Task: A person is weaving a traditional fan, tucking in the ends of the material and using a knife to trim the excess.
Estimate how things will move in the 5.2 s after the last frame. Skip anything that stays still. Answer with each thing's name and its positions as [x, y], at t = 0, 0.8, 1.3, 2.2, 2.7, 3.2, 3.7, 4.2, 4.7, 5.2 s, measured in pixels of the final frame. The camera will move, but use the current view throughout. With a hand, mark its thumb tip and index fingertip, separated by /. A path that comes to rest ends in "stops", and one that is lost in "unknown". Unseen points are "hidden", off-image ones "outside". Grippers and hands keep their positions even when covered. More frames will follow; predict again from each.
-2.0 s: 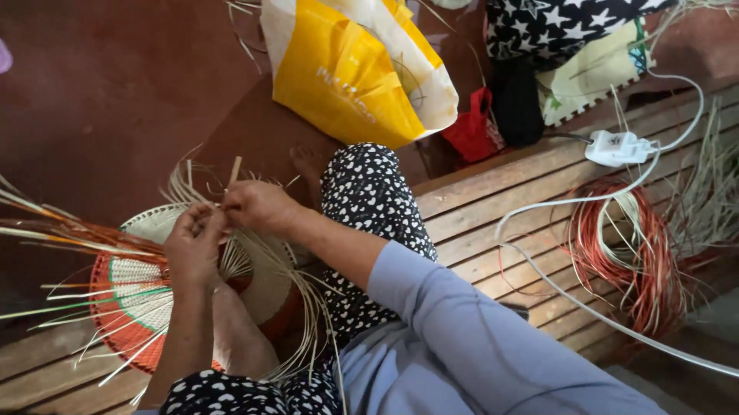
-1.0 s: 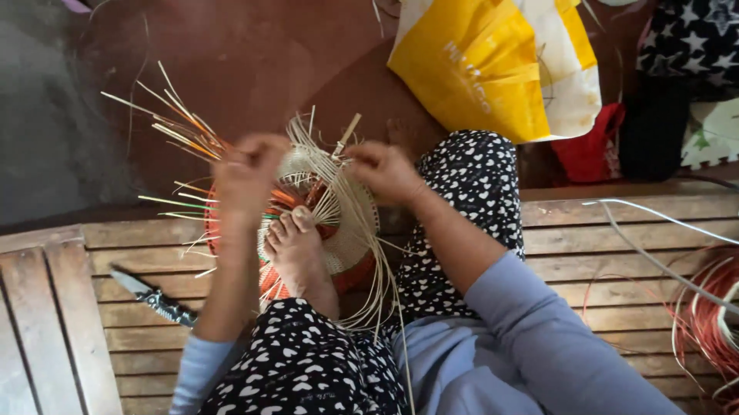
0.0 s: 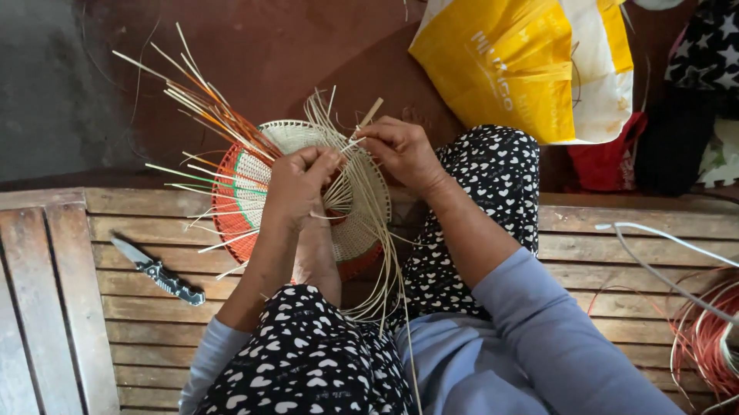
left hand: [338, 152]/[340, 156] [328, 158]/[330, 160] [323, 168]/[323, 174] [353, 152]/[352, 139] [353, 156]/[350, 150] [354, 147]/[343, 149] [350, 154]/[351, 151] [344, 148]/[345, 147] [350, 152]/[345, 149] [341, 144]/[348, 135]
right hand: [363, 145]/[357, 140] [354, 149]/[352, 142] [360, 138]/[359, 149] [377, 136]/[379, 145] [363, 135]/[358, 139] [332, 162]/[335, 162] [363, 145]/[365, 144] [356, 146]/[358, 144] [363, 137]/[360, 140] [427, 58]/[421, 50]

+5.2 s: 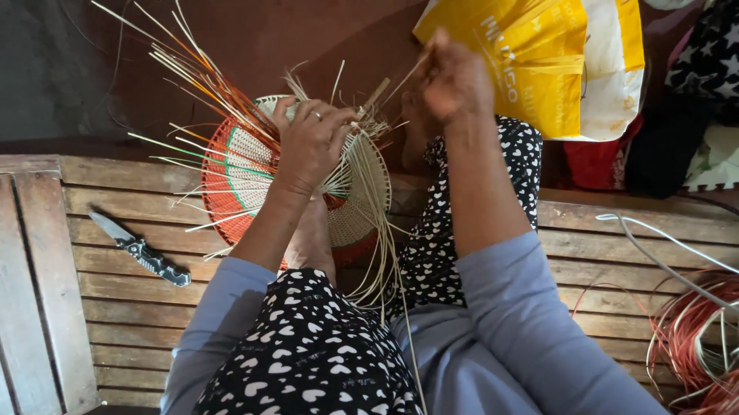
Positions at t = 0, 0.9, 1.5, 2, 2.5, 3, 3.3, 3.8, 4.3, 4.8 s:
left hand: [345, 126]/[354, 117] [349, 131]/[346, 127] [349, 136]/[345, 132] [348, 134]/[347, 123] [356, 136]/[347, 123] [352, 137]/[346, 133] [347, 130]/[339, 126] [348, 136]/[340, 131] [345, 139]/[332, 103] [336, 128]/[349, 135]
right hand: [440, 41]/[435, 32] [357, 130]/[362, 132] [364, 120]/[358, 119] [403, 86]/[405, 85] [345, 116]/[333, 94] [360, 129]/[359, 129] [354, 128]/[356, 125] [364, 117]/[358, 115] [378, 104]/[378, 106] [315, 85]/[327, 35]

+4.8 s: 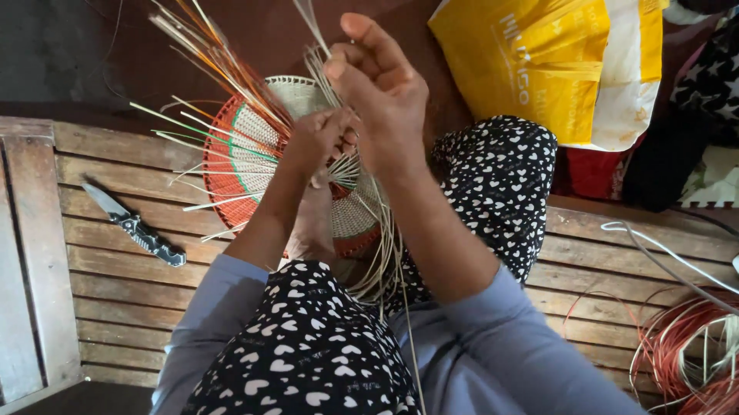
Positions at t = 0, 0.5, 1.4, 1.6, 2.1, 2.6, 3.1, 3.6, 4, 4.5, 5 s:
left hand: [346, 118]/[359, 126] [341, 137]/[340, 137] [337, 152]/[329, 155] [340, 154]/[331, 155] [334, 155]/[328, 156] [339, 154]/[333, 159] [328, 155]/[321, 158] [267, 214]/[269, 215] [272, 222]/[277, 219] stops
right hand: [340, 70]/[357, 19] [308, 189]/[297, 188] [378, 110]/[384, 119] [374, 113]/[383, 119] [377, 112]/[383, 117] [375, 113]/[384, 119] [362, 114]/[381, 123] [362, 114]/[371, 120] [382, 139]/[374, 128] [367, 142]/[356, 116] [349, 87]/[340, 81]

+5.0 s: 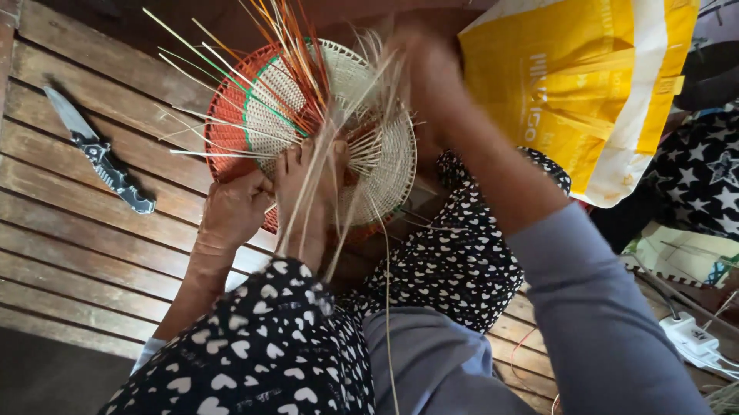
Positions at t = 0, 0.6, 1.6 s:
right hand: [398, 85]/[391, 76] [386, 130]/[377, 126] [424, 85]/[415, 83]

